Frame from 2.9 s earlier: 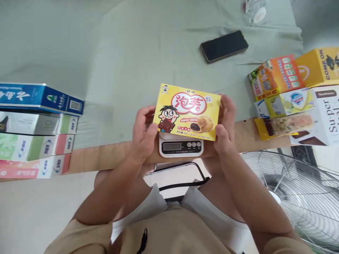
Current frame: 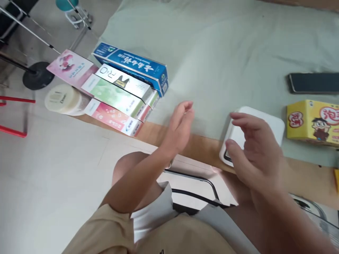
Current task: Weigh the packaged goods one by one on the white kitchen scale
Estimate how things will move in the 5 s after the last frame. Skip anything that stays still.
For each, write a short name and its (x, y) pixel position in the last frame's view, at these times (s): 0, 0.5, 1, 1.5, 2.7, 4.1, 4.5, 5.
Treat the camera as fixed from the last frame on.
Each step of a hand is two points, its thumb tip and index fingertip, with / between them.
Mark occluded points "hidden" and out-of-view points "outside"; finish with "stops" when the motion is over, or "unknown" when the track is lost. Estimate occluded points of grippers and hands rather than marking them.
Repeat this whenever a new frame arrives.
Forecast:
blue Yunnan Baiyao toothpaste box: (131, 66) (132, 67) (267, 92) (261, 115) (204, 107) (305, 148) (316, 144) (317, 147)
left hand: (192, 109)/(195, 108) (171, 105)/(179, 108) (208, 123)/(209, 127) (244, 124)/(237, 122) (180, 97)/(177, 87) (276, 171)/(259, 139) (282, 172)/(265, 138) (276, 176)/(286, 157)
right hand: (224, 140)/(228, 124) (146, 91)/(143, 69) (271, 137)/(297, 112) (280, 155)/(291, 140) (254, 137)/(257, 125) (318, 168)/(334, 154) (313, 167)/(326, 153) (318, 171)/(334, 159)

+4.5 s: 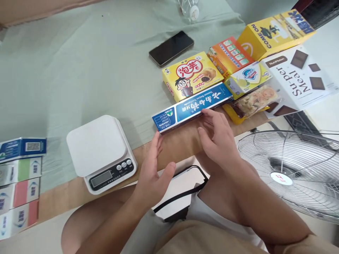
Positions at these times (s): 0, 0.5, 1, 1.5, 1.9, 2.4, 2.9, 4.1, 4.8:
blue Yunnan Baiyao toothpaste box: (23, 148) (23, 148) (23, 148) (22, 149) (36, 128) (105, 126) (108, 137) (195, 136) (196, 131)
left hand: (172, 158)/(157, 131) (167, 168)/(163, 145) (63, 197)/(76, 188) outside/(18, 178) outside/(14, 178) outside/(10, 156) outside/(29, 149) (173, 197)/(154, 157) (174, 178)/(155, 146)
right hand: (200, 128)/(199, 111) (198, 134)/(195, 118) unknown

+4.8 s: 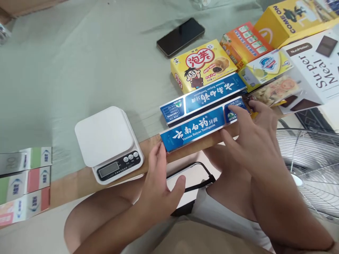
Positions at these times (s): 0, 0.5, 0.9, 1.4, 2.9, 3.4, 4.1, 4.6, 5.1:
blue Yunnan Baiyao toothpaste box: (204, 125) (210, 121) (212, 119) (205, 126) stops
green and white toothpaste box: (13, 188) (13, 188) (13, 188) hidden (25, 176) (110, 131) (110, 126) (136, 95) (152, 63)
left hand: (181, 171)/(162, 139) (183, 171)/(172, 142) (186, 173)/(173, 140) (176, 173)/(174, 160) outside (41, 175)/(47, 157) (61, 151)/(69, 153) (104, 121)/(93, 111) (139, 84)/(128, 81)
right hand: (222, 129)/(227, 107) (227, 126)/(228, 110) (225, 128)/(227, 114) (222, 130)/(239, 138) (3, 220)/outside (120, 148)/(115, 128) (119, 133)/(122, 112) (170, 93)/(166, 67) (216, 81)/(215, 59)

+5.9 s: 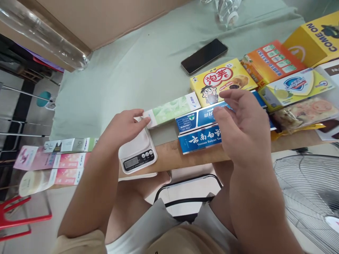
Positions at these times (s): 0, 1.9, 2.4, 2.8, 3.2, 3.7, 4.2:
green and white toothpaste box: (171, 110) (171, 117) stops
silver and black R&O toothpaste box: (66, 145) (66, 145) (65, 133) (121, 143) (130, 139) (109, 142) (154, 95)
left hand: (150, 118)/(147, 118) (29, 180)/(53, 162) (42, 174)/(53, 164) (93, 155)/(95, 143) (122, 146)/(113, 131) (99, 151)/(87, 151) (147, 99)/(135, 96)
right hand: (214, 111)/(212, 95) (77, 164)/(71, 155) (89, 148)/(78, 140) (135, 157)/(130, 148) (150, 157)/(142, 145) (146, 161)/(135, 142) (163, 154)/(148, 136)

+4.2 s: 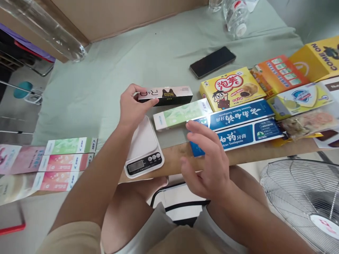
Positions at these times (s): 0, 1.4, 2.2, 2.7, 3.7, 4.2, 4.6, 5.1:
silver and black R&O toothpaste box: (165, 95) (182, 102) stops
green and white toothpaste box: (70, 146) (70, 146) (76, 147) (102, 152) (130, 140) (138, 136) (217, 116) (234, 112)
left hand: (159, 99)/(146, 95) outside/(30, 173) (22, 175)/(57, 161) (70, 167)/(79, 153) (98, 141)/(104, 146) (98, 142)/(100, 146) (175, 155)/(177, 134) (208, 148)/(199, 130)
right hand: (186, 158)/(181, 139) (128, 179)/(116, 173) (98, 153)/(89, 144) unknown

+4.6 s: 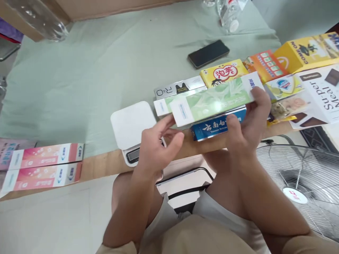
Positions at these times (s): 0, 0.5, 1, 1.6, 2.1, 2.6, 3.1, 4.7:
green and white toothpaste box: (217, 99) (230, 99) (229, 100) (221, 101) (230, 99) stops
pink and white toothpaste box: (45, 155) (45, 155) (45, 155) (45, 155) (45, 155) (45, 155) (48, 156) (235, 120)
left hand: (183, 132)/(183, 115) (211, 128)/(200, 114) (211, 132)/(194, 110) (218, 130)/(196, 104) (174, 128)/(172, 122) (54, 153)/(56, 155) (31, 160)/(34, 161) (209, 156)/(198, 126)

